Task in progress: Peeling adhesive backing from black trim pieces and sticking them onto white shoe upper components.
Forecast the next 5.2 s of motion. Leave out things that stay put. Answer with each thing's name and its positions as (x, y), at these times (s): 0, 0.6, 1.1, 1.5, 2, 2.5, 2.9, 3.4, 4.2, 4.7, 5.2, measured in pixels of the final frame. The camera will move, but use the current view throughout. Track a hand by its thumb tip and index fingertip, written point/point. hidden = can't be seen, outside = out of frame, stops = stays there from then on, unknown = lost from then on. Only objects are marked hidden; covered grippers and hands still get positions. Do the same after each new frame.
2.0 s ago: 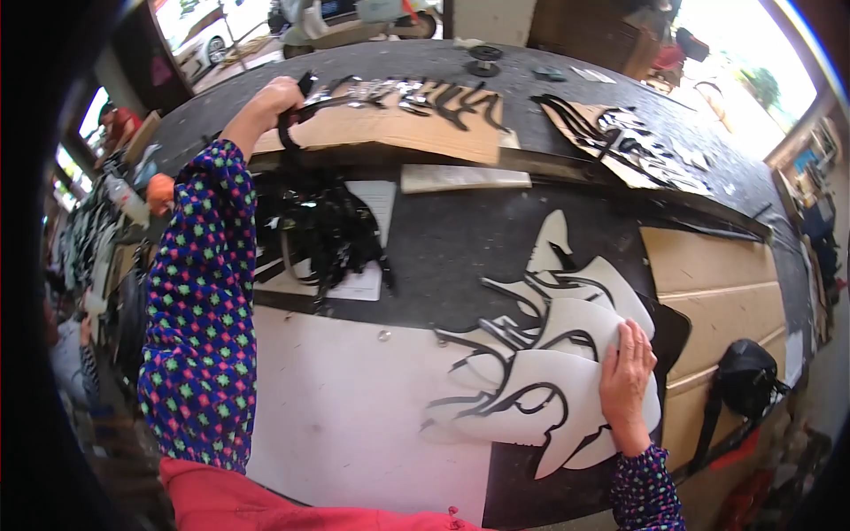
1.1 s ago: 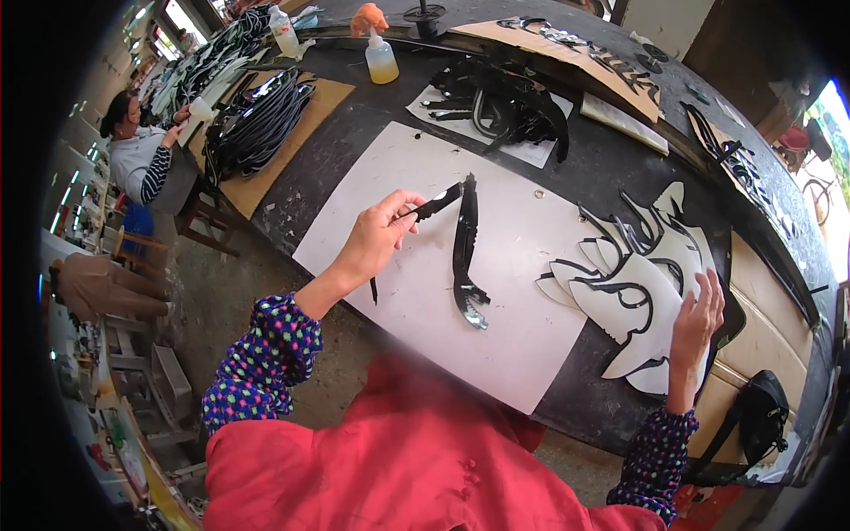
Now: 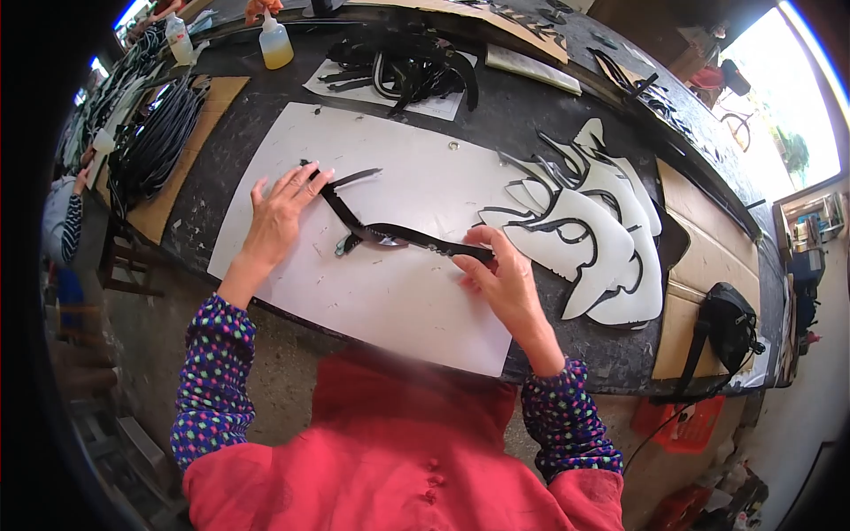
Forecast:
curved glossy black trim strip: (422, 240) (433, 256) (362, 263) (368, 269) (371, 280) (371, 283) (369, 279) (365, 275) (362, 270) (402, 292) (369, 274)
curved glossy black trim strip: (339, 182) (303, 187) stops
shoe upper, white on one side and black on the other: (595, 242) (639, 223) (561, 288) (543, 284) (539, 278) (538, 275) (539, 277) (538, 274) (526, 271) (524, 274) (521, 276)
left hand: (300, 202)/(326, 174) (409, 260)/(429, 244) (411, 307)/(431, 295) (418, 317)/(429, 304) (418, 324)/(429, 312) (417, 324)/(426, 313) (418, 323)/(430, 312) (444, 322)/(447, 311) (433, 317)/(432, 305) (387, 287)/(393, 278) (443, 328)/(438, 319)
right hand: (470, 251)/(478, 239) (634, 233)/(650, 232) (510, 365)/(524, 316) (485, 327)/(482, 320) (481, 323)/(485, 320) (475, 310)/(481, 312) (478, 317)/(484, 318) (480, 320)/(482, 320) (466, 315)/(469, 316) (472, 324)/(479, 324) (462, 326)/(466, 325)

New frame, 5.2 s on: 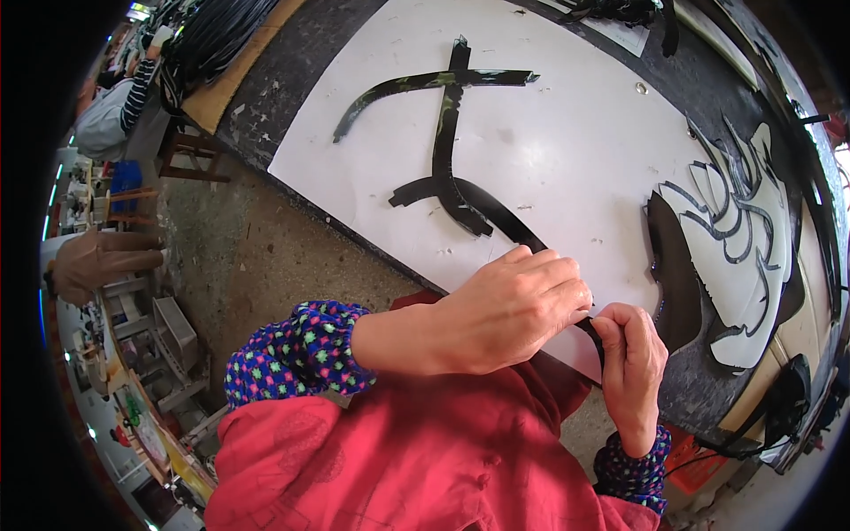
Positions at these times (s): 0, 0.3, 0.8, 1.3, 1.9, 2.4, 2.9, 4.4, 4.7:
curved glossy black trim strip: (505, 220) (479, 199) (494, 219) (488, 220) (489, 224) (488, 222) (488, 225) (490, 229) (489, 232)
left hand: (579, 319)/(576, 307) (555, 252)/(563, 240) (534, 303)/(562, 293) (532, 299)/(560, 288) (533, 296)/(558, 289) (538, 295)/(561, 286) (535, 297)/(561, 288) (531, 299)/(562, 290) (544, 310)/(569, 305)

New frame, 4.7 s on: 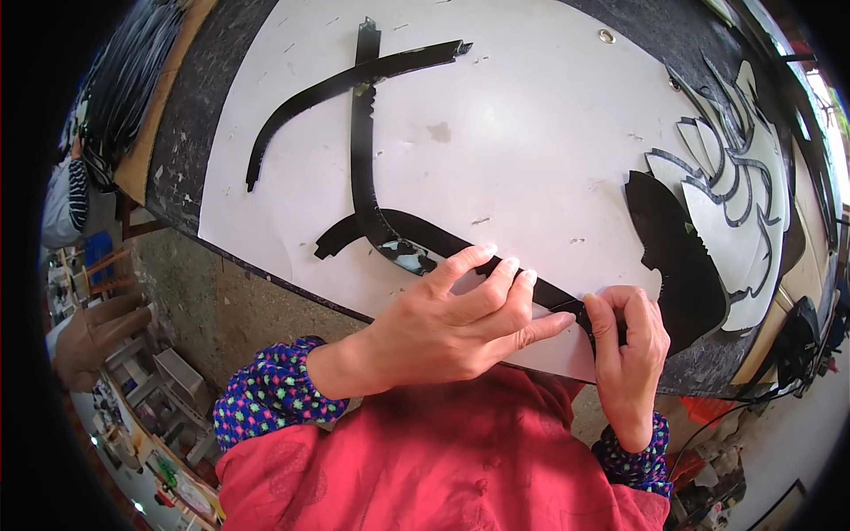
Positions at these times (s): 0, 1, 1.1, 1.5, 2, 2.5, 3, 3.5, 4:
curved glossy black trim strip: (448, 246) (444, 243) (443, 242) (445, 245) (453, 249) (458, 250) (457, 249) (462, 247) (429, 232)
shoe upper, white on one side and black on the other: (681, 268) (683, 268) (682, 268) (678, 266) (691, 270) (687, 279) (682, 285) stops
left hand: (527, 319)/(554, 310) (514, 318)/(554, 303) (514, 317)/(554, 303) (523, 301)/(554, 291) (481, 303)/(527, 284) (486, 308)/(528, 284) (484, 307)/(527, 283) (489, 309)/(527, 283) (473, 298)/(514, 278)
right hand: (589, 301)/(600, 309) (586, 300)/(598, 308) (585, 300)/(598, 306) (589, 307)/(598, 306) (621, 305)/(628, 280) (521, 350)/(574, 291) (513, 348)/(569, 286) (479, 339)/(573, 284) (542, 195)/(556, 129)

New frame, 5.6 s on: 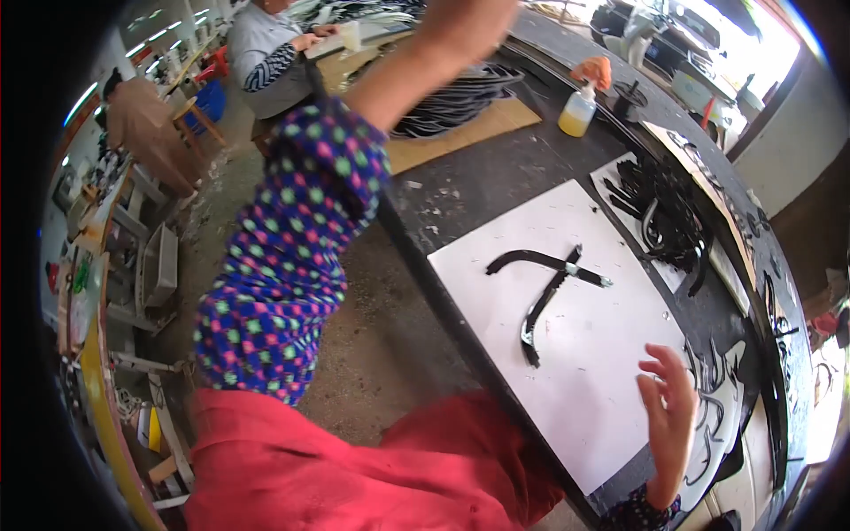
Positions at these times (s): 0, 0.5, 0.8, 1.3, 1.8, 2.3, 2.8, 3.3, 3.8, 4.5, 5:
curved glossy black trim strip: (545, 260) (545, 260) (545, 260) (577, 285) (557, 341) (554, 281) (554, 281) (556, 359) (549, 346) (532, 372) (529, 373)
curved glossy black trim strip: (542, 303) (542, 303) (542, 303) (588, 280) (592, 338) (583, 324) stops
shoe upper, white on one side and black on the other: hidden (712, 425) (712, 425) (713, 438) (718, 427) (720, 479) (663, 414) (657, 417) (655, 419) (657, 406) (658, 405)
left hand: (516, 15)/outside (482, 96)/(482, 62) (541, 273)/(560, 252) (540, 288)/(580, 279) (561, 362)/(596, 368) (545, 294)/(602, 330) (564, 354)/(595, 347) (559, 420)/(575, 418) (551, 407)/(567, 406) (554, 418)/(571, 416) (556, 418)/(573, 418)
right hand: (640, 380)/(651, 347) (678, 340)/(679, 333) (732, 402)/(742, 396) (709, 459)/(727, 451) (706, 465)/(724, 457) (741, 473)/(754, 466) (588, 488)/(629, 438) (599, 458)/(615, 456) (597, 458)/(608, 455) (602, 439)/(605, 444) (599, 441)/(604, 447)

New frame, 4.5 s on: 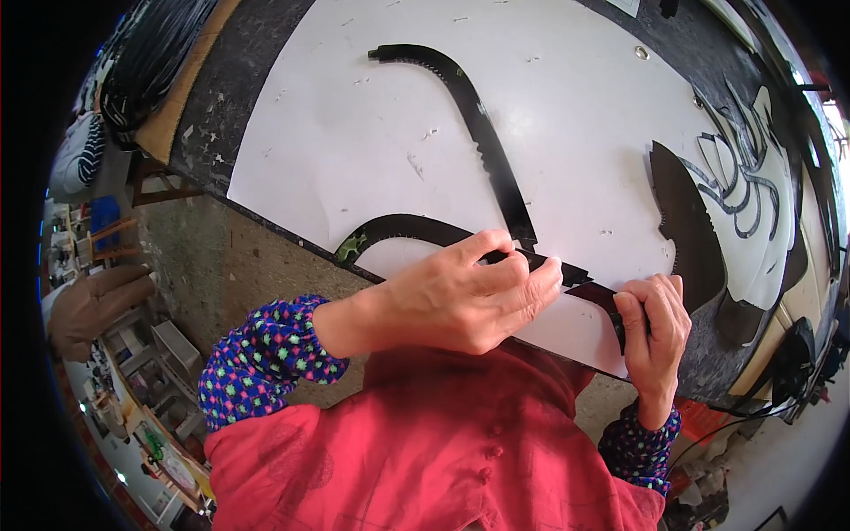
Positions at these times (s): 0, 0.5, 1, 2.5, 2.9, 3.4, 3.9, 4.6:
shoe upper, white on one side and black on the other: (691, 232) (691, 225) (690, 223) (691, 223) (691, 223) (695, 228) (697, 239) (706, 242)
left hand: (520, 293)/(547, 279) (524, 290)/(550, 281) (524, 290)/(546, 283) (523, 294)/(565, 287) (520, 292)/(562, 286) (521, 296)/(558, 283) (530, 292)/(581, 272) (482, 263)/(535, 256)
right hand: (616, 291)/(624, 298) (612, 295)/(624, 302) (613, 292)/(624, 298) (613, 285)/(621, 293) (612, 284)/(621, 292) (609, 279)/(622, 295) (607, 275)/(619, 289) (643, 266)/(643, 236)

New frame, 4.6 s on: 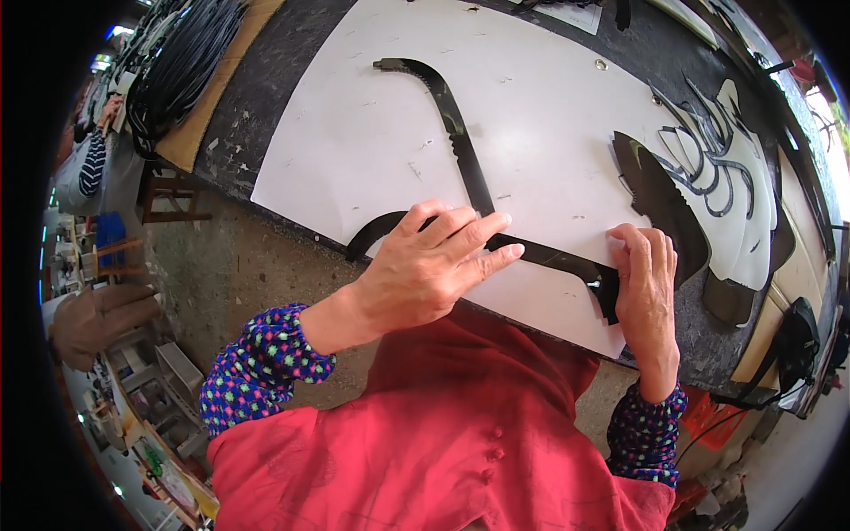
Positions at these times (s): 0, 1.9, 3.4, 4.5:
curved glossy black trim strip: (456, 130) (456, 130) (439, 200) (435, 201)
shoe upper, white on one side and black on the other: hidden (723, 218) (711, 253) (645, 194)
right hand: (623, 254)/(617, 223) (730, 255)/(731, 244) (701, 255)/(719, 214) (594, 273)/(602, 272)

